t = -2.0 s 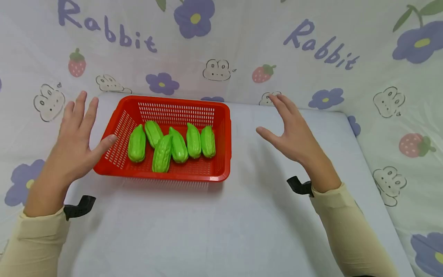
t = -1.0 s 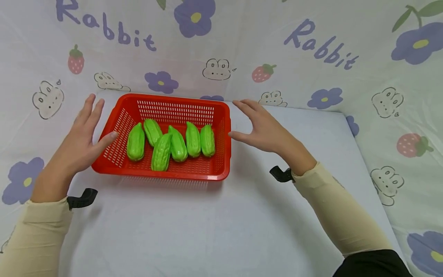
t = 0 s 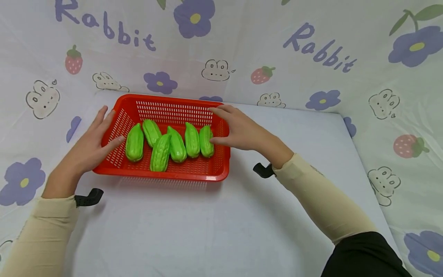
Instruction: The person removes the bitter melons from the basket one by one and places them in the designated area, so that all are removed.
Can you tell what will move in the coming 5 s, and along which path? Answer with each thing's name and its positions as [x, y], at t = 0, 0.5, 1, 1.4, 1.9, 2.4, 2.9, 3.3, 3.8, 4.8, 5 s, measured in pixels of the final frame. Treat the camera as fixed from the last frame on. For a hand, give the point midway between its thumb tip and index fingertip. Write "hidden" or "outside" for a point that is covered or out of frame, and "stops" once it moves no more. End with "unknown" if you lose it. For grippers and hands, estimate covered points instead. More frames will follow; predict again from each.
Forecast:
green bitter melon: [192, 142] [192, 142] [192, 142] [192, 142] [192, 142] [190, 140] [190, 140] [189, 139] [192, 135] [204, 123] [208, 121]
right hand: [215, 126] [209, 129] [200, 130] [196, 136] [194, 140] [193, 143] [192, 144] [192, 144] [194, 138] [204, 128] [207, 126]

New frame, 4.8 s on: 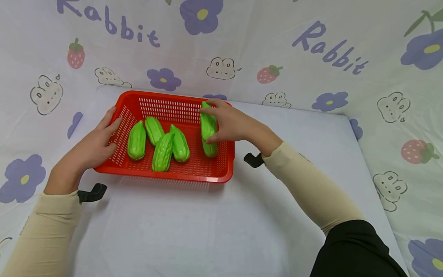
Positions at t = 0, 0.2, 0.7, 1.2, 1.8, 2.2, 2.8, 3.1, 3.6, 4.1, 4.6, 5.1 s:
green bitter melon: [209, 122] [212, 120] [218, 116] [228, 115] [240, 113] [248, 117] [248, 124] [248, 128] [247, 131] [247, 132] [249, 132] [251, 134]
right hand: [208, 127] [212, 126] [217, 123] [226, 120] [238, 119] [244, 121] [244, 128] [245, 131] [244, 134] stops

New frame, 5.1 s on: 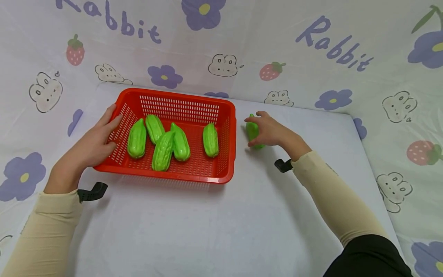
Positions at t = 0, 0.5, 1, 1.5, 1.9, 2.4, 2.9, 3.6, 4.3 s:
right hand: [248, 134] [248, 134] [249, 127] [244, 117] [237, 116] [227, 121] [218, 125] [208, 133] [206, 139]

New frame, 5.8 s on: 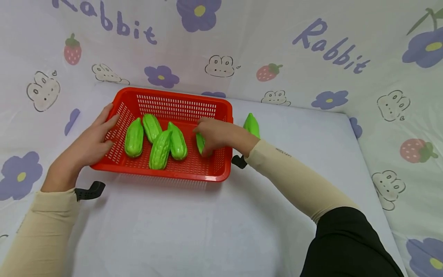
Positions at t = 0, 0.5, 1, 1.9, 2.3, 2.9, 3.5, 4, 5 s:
green bitter melon: [204, 141] [204, 136] [208, 127] [224, 115] [232, 113] [247, 113] [262, 117] [269, 121] [273, 129]
right hand: [204, 145] [203, 140] [207, 131] [223, 119] [230, 117] [243, 117] [256, 121] [263, 124] [266, 131]

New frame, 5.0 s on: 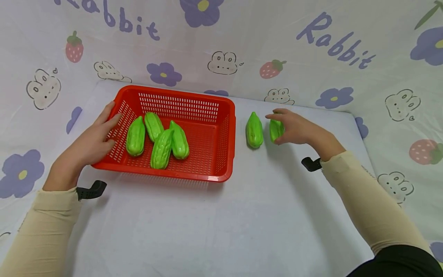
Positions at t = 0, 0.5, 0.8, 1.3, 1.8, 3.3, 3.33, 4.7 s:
right hand: [270, 130] [269, 134] [269, 135] [269, 135] [270, 134] [244, 115] [243, 115] [211, 119]

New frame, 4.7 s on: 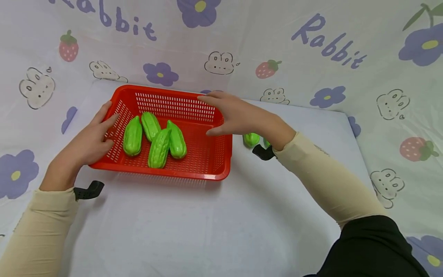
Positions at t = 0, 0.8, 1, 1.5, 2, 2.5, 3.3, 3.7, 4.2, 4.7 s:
green bitter melon: [176, 140] [176, 140] [176, 140] [176, 140] [176, 140] [177, 140] [178, 137] [182, 131] [188, 125] [192, 121]
right hand: [208, 118] [192, 126] [188, 127] [181, 128] [178, 133] [177, 140] [181, 138] [185, 133] [191, 126] [195, 123]

